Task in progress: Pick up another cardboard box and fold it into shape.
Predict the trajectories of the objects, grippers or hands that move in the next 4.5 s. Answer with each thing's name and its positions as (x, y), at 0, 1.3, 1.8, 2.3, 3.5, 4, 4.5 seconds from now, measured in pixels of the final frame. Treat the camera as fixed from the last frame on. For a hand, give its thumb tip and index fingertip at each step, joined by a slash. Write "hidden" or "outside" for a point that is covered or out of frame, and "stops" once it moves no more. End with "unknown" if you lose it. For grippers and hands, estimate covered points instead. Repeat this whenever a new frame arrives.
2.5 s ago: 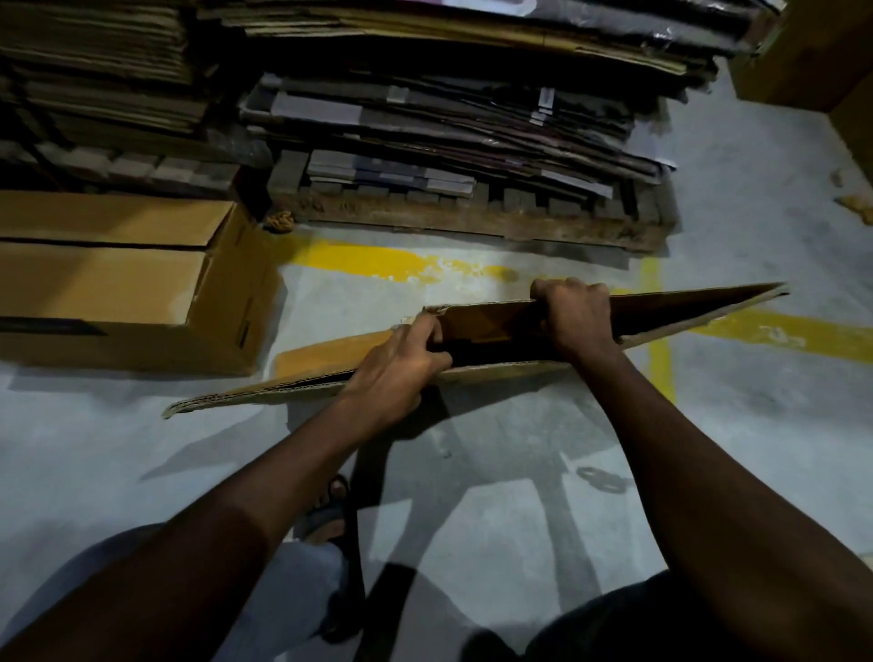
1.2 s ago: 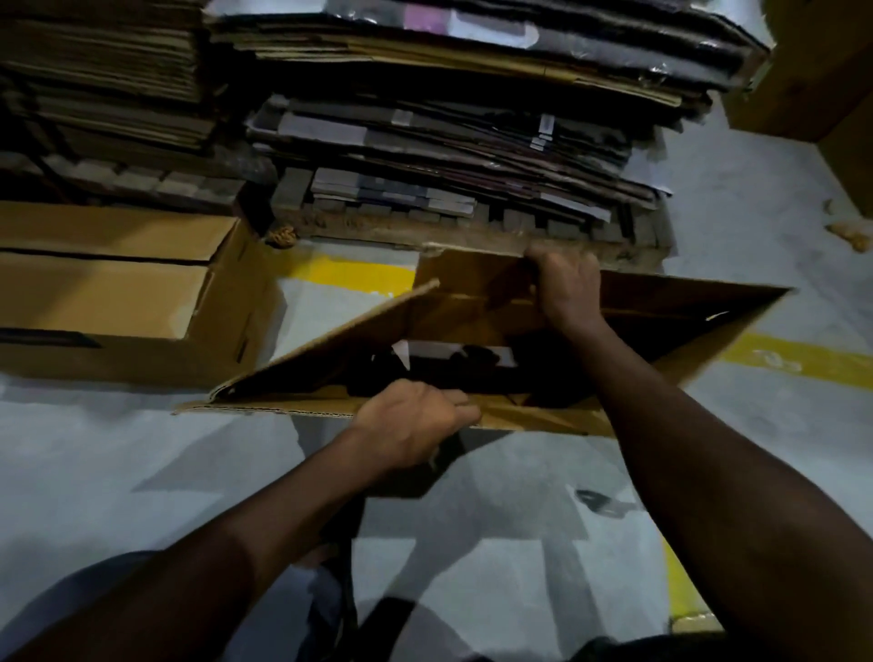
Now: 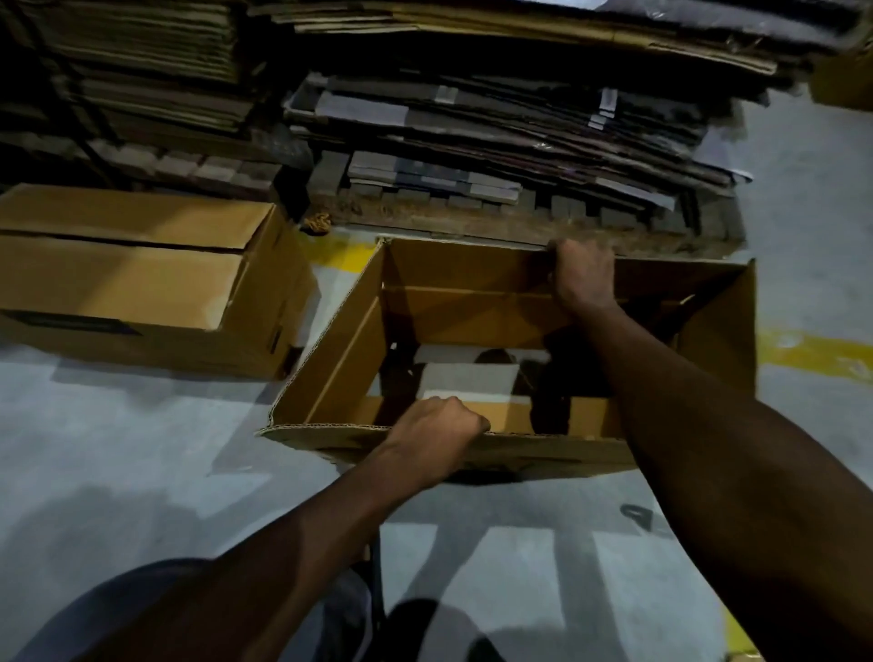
brown cardboard box: (511, 358) (521, 351) (500, 365) (503, 365) (515, 351) (516, 367) (517, 387)
left hand: (465, 434)/(488, 418) (487, 445)/(481, 440) (394, 403)/(384, 347) (449, 473)/(434, 429) (402, 338)/(376, 311) unknown
right hand: (560, 263)/(556, 250) (559, 281)/(571, 233) (591, 420)/(600, 384) (617, 535)/(588, 462) (565, 318)/(583, 291) unknown

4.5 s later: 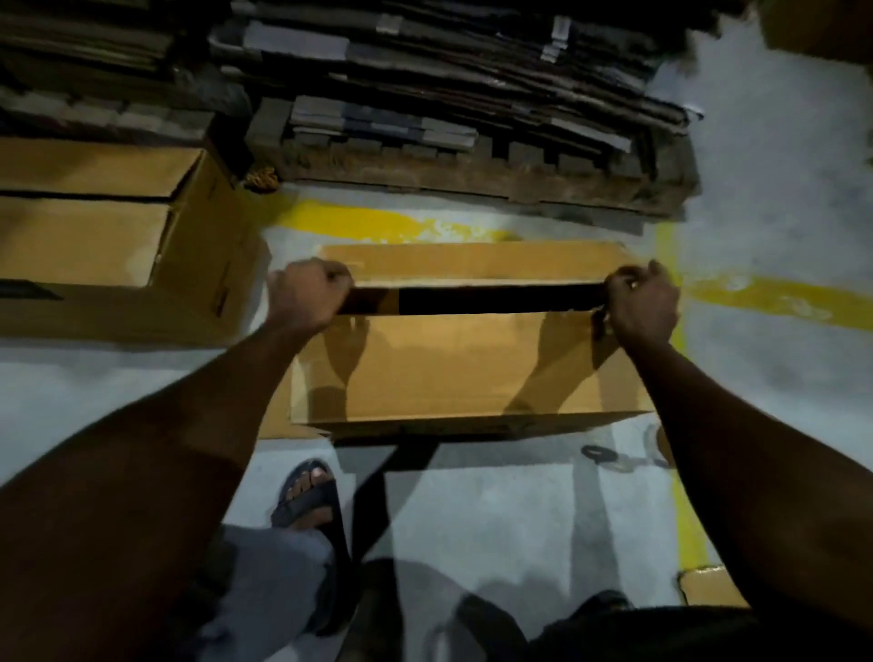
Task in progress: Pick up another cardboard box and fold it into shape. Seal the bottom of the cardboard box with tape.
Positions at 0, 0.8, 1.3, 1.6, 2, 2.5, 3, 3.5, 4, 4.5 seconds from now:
roll of brown packing tape: (664, 444) (664, 444) (664, 444) (664, 444) (687, 440) (739, 408) (613, 315) (464, 242) (450, 280) (433, 284)
yellow and black scissors: (697, 443) (697, 443) (697, 443) (697, 443) (689, 442) (781, 399) (850, 327) (578, 251) (532, 343) (487, 295)
left hand: (344, 270)/(343, 271) (497, 357)/(479, 311) (656, 431)/(678, 390) (695, 476)/(706, 443) (684, 464)/(682, 441) (718, 459)/(741, 424) (628, 336)/(610, 248) (480, 267)/(458, 192) (458, 295)/(471, 235) (447, 289)/(454, 256)
right hand: (613, 272)/(622, 271) (552, 348)/(562, 311) (730, 399)/(719, 386) (778, 454)/(766, 435) (660, 470)/(673, 466) (739, 410)/(734, 423) (692, 292)/(671, 312) (521, 258)/(529, 296) (478, 332)/(474, 336) (470, 301)/(479, 324)

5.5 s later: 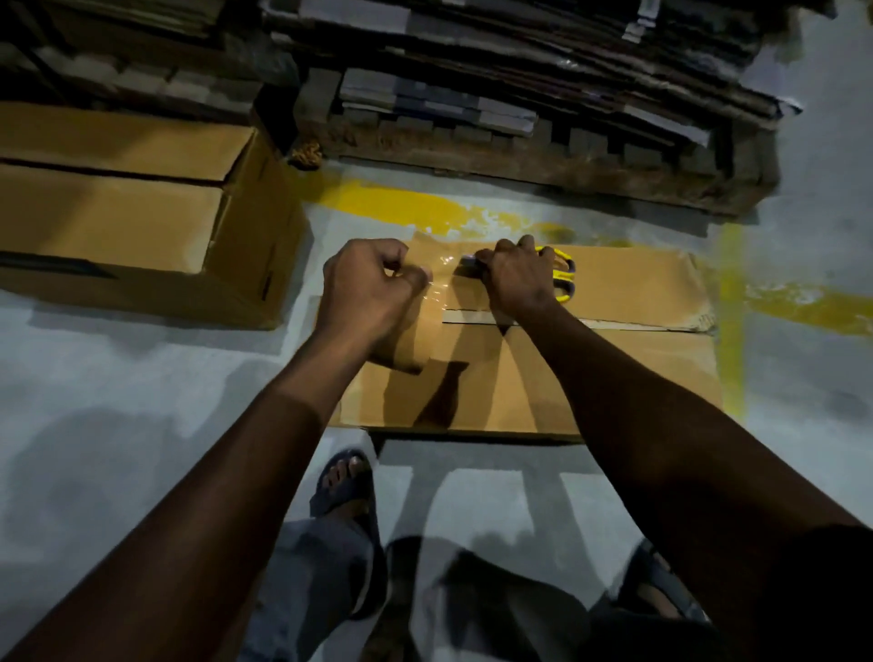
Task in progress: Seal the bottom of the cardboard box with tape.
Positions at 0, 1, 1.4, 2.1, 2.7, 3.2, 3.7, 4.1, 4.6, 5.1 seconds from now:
roll of brown packing tape: (406, 334) (400, 278) (394, 300) (424, 309) (419, 311) (456, 315) (481, 315) (561, 320) (567, 319) (603, 323)
yellow and black scissors: (535, 273) (509, 276) stops
left hand: (422, 266)/(416, 278) (344, 257)/(356, 280) (340, 297)/(354, 310) (336, 317)/(341, 320) (366, 339)/(347, 295) (397, 351)/(371, 299) (467, 348)/(439, 304) (469, 345)/(432, 302) (529, 348)/(495, 301) (584, 362)/(569, 310)
right hand: (492, 274)/(486, 258) (409, 293)/(438, 261) (429, 309)/(424, 269) (442, 314)/(427, 263) (419, 316)/(432, 263) (450, 321)/(473, 270) (503, 313)/(506, 275) (545, 327)/(573, 283) (577, 325)/(593, 282) (602, 328)/(616, 281)

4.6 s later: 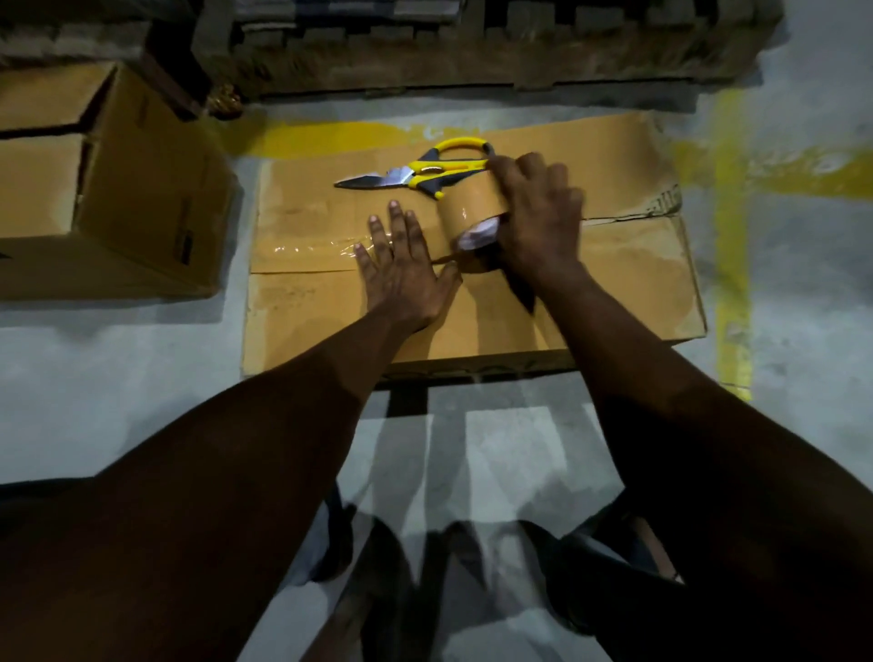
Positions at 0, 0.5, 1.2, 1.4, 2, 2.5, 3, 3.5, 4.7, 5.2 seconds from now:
roll of brown packing tape: (473, 213) (517, 211) (604, 231) (593, 252) (657, 246) (692, 266) (682, 273) (697, 275) (697, 275) (711, 283)
yellow and black scissors: (426, 172) (426, 172) (426, 172) (426, 172) (426, 172) (426, 172) (426, 172) (426, 172) (801, 296) (781, 297)
left hand: (451, 264)/(405, 214) (518, 270)/(493, 209) (550, 283)/(514, 218) (546, 296)/(514, 229) (573, 306)/(556, 235) (633, 318)/(619, 245) (630, 323)/(631, 259) (337, 306)/(312, 255) (630, 294)/(645, 238) (622, 300)/(643, 240)
right hand: (500, 224)/(509, 164) (533, 224)/(541, 159) (642, 248)/(637, 229) (625, 266)/(636, 235) (686, 266)/(697, 217) (731, 288)/(734, 247) (691, 276)/(708, 227) (462, 267)/(482, 212) (715, 294)/(740, 310) (739, 307)/(757, 314)

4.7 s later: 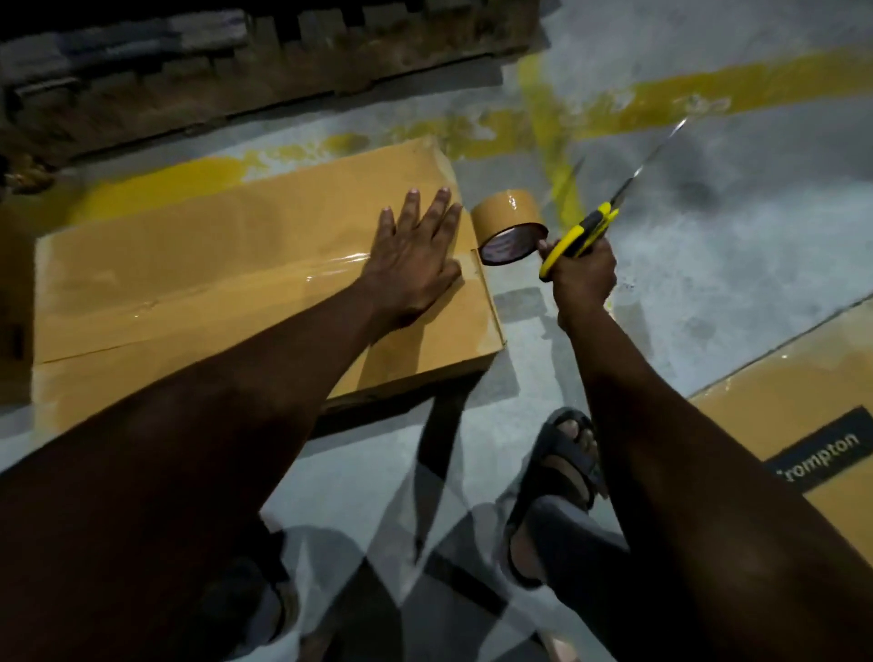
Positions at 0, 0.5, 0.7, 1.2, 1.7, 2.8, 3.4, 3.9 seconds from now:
roll of brown packing tape: (509, 228) (527, 231) (549, 233) (551, 230) (514, 237) (510, 241) (510, 241) (523, 207)
yellow and black scissors: (597, 221) (591, 226) (622, 224) (630, 215) (615, 251) (539, 307) (527, 294) (540, 322)
left hand: (457, 261)/(454, 206) (454, 268)/(454, 209) (460, 240)/(455, 205) (522, 183)/(522, 201) (515, 155)/(532, 185) (512, 153)/(523, 186) (521, 158)/(534, 191) (514, 146)/(532, 159)
right hand: (531, 240)/(561, 247) (560, 245)/(579, 247) (584, 250)/(602, 247) (588, 243)/(602, 239) (552, 274)/(572, 285) (504, 316)/(518, 336) (502, 299)/(516, 331) (519, 320)/(515, 345)

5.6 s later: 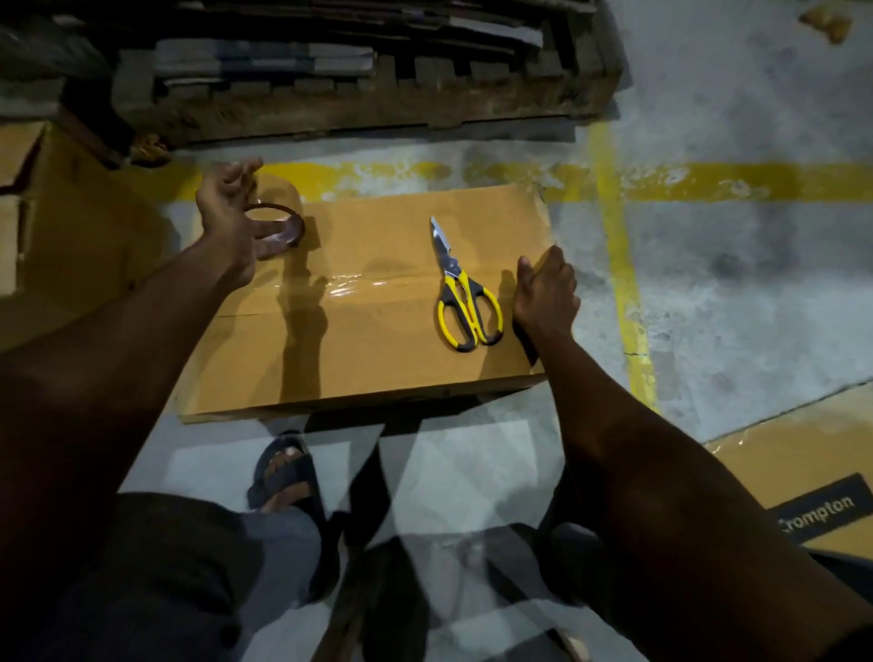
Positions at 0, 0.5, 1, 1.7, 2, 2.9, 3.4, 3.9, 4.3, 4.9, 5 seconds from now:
brown cardboard box: (382, 300) (382, 300) (458, 288) (523, 280) stops
roll of brown packing tape: (270, 218) (249, 245) (231, 269) (308, 218) (333, 223) (370, 197) (338, 213) (327, 227) (315, 236) stops

